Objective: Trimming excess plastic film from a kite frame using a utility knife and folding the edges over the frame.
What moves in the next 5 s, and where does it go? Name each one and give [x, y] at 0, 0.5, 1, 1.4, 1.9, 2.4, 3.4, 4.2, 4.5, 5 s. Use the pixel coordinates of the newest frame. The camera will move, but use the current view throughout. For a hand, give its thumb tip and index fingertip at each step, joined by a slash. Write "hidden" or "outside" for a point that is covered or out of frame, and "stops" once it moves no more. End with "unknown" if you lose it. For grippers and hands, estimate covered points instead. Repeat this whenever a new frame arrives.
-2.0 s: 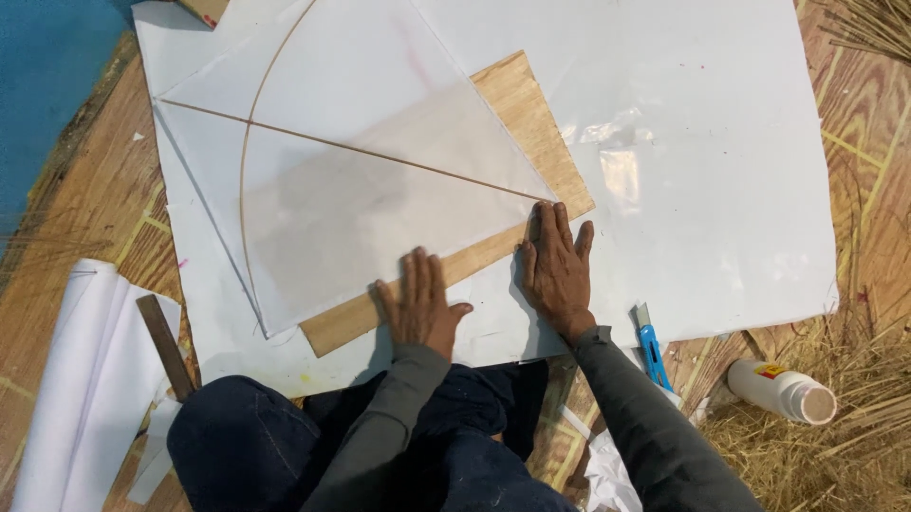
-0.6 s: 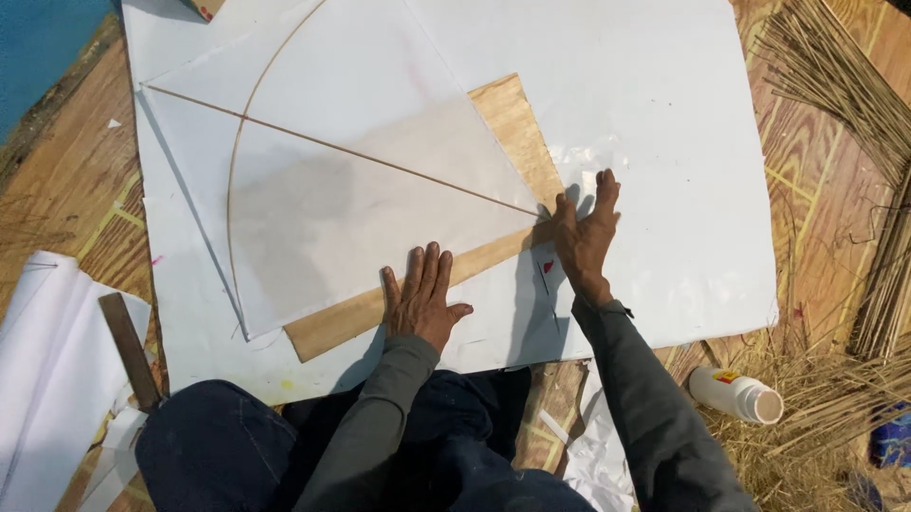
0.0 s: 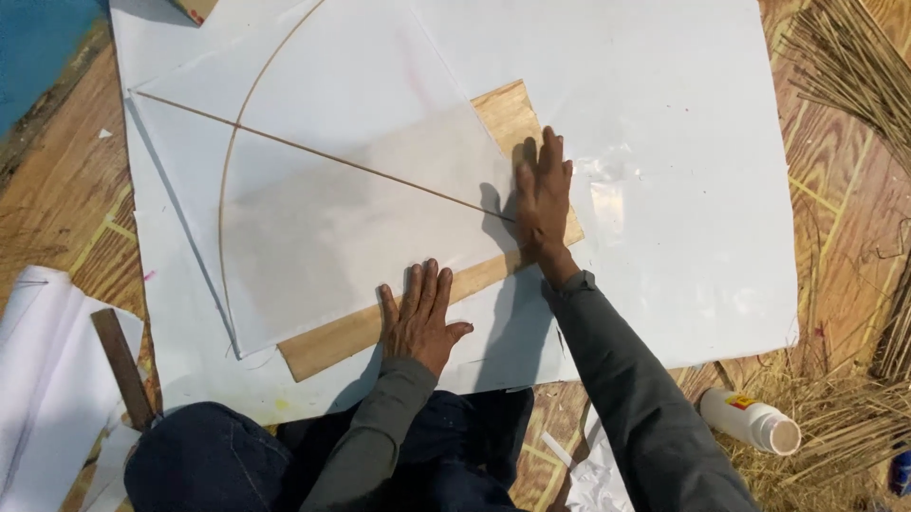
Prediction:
white plastic diamond kite with bamboo frame: [333, 159] [333, 159] [333, 159] [353, 163] [367, 140] [363, 137] [368, 135] stops
left hand: [475, 325]/[447, 270] [473, 320]/[444, 267] [455, 327]/[428, 278] [262, 313]/[230, 306] [325, 316]/[301, 300] [340, 325]/[276, 292] [348, 326]/[287, 285] [338, 330]/[290, 286] stops
right hand: [525, 162]/[546, 127] [450, 260]/[498, 202] [553, 218]/[589, 197] [572, 214]/[587, 196] [522, 226]/[567, 202] [355, 309]/[400, 244] [473, 229]/[532, 195] [485, 224]/[533, 185] [447, 243]/[487, 202] [413, 265]/[459, 208]

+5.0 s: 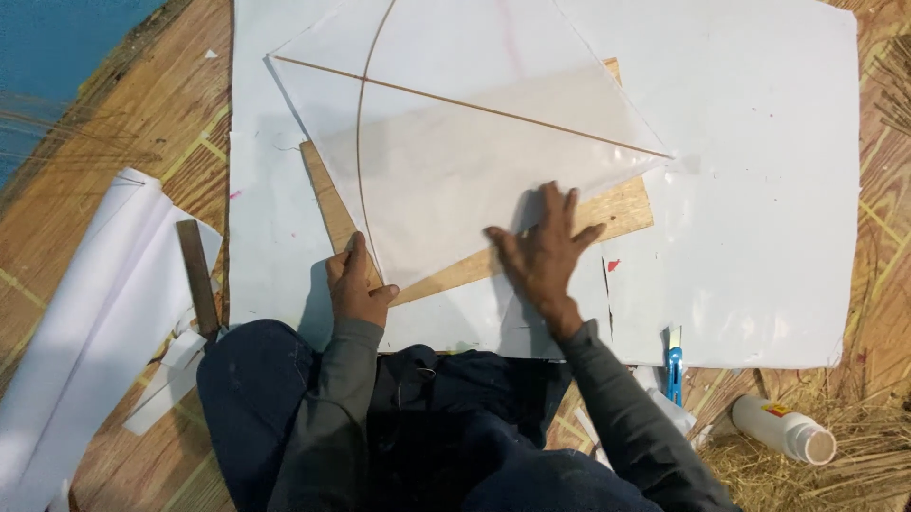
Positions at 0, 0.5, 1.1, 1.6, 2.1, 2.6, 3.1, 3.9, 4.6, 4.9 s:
white plastic diamond kite with bamboo frame: [471, 107] [466, 108] [469, 111] [467, 116] [537, 181] [612, 213] [539, 226] [525, 153] [469, 145] [450, 131]
left hand: [395, 284]/[358, 233] [397, 285]/[357, 235] [399, 287]/[361, 237] [399, 292]/[367, 242] [392, 294]/[365, 263] [439, 336]/[436, 320] [468, 384]/[466, 357] [396, 277]/[385, 270] [380, 292]/[365, 292] [370, 277]/[349, 274]
right hand: [487, 231]/[544, 182] [519, 207]/[561, 173] [563, 196]/[624, 164] [660, 167]/[686, 146] [741, 271]/[752, 260] [679, 413]/[667, 407] [536, 405]/[527, 396] [524, 297]/[561, 270] [505, 273]/[533, 241] [499, 255]/[530, 225]

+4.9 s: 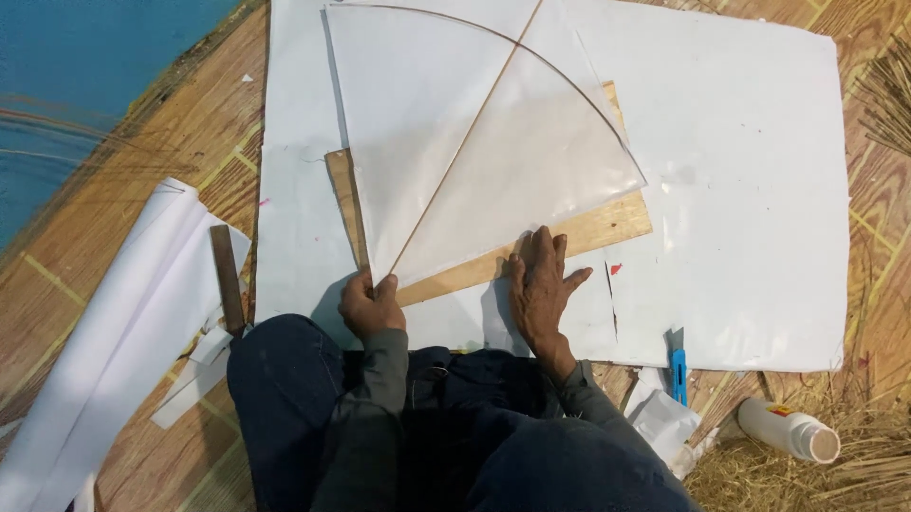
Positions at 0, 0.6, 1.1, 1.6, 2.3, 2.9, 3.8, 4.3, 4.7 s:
white plastic diamond kite with bamboo frame: [467, 137] [463, 134] [468, 126] [457, 129] [466, 131] [500, 167] [522, 161] [486, 137] [477, 113]
left hand: [388, 273]/[367, 271] [396, 269]/[350, 260] [387, 272]/[358, 259] [377, 275]/[350, 262] [379, 283]/[355, 270] [370, 288]/[359, 279] [490, 333]/[492, 326] [420, 292]/[397, 282] [422, 278]/[370, 260]
right hand: [513, 254]/[542, 225] [431, 247]/[476, 200] [632, 170]/[692, 156] [387, 269]/[408, 223] [643, 177]/[667, 158] [699, 225]/[708, 215] [518, 367]/[520, 351] [546, 289]/[567, 271] [452, 265]/[502, 226]

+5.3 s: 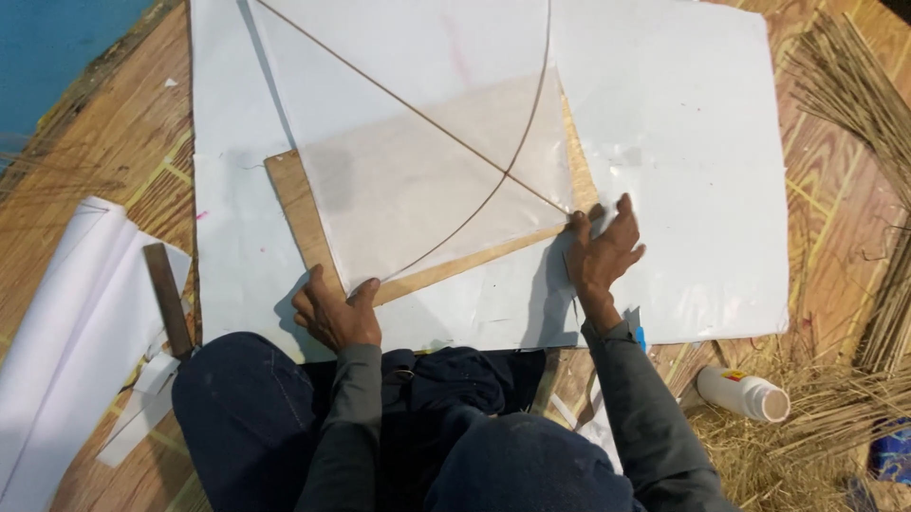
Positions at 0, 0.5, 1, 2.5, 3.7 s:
white plastic diamond kite with bamboo frame: [417, 110] [420, 126] [380, 168] [404, 205] [453, 43]
left hand: [376, 280]/[321, 268] [368, 290]/[318, 278] [489, 322]/[479, 321] [339, 318]/[338, 308] [414, 272]/[400, 246]
right hand: [578, 214]/[625, 195] [565, 240]/[593, 229] [487, 321]/[503, 298] [470, 327]/[475, 318] [562, 316]/[571, 292]

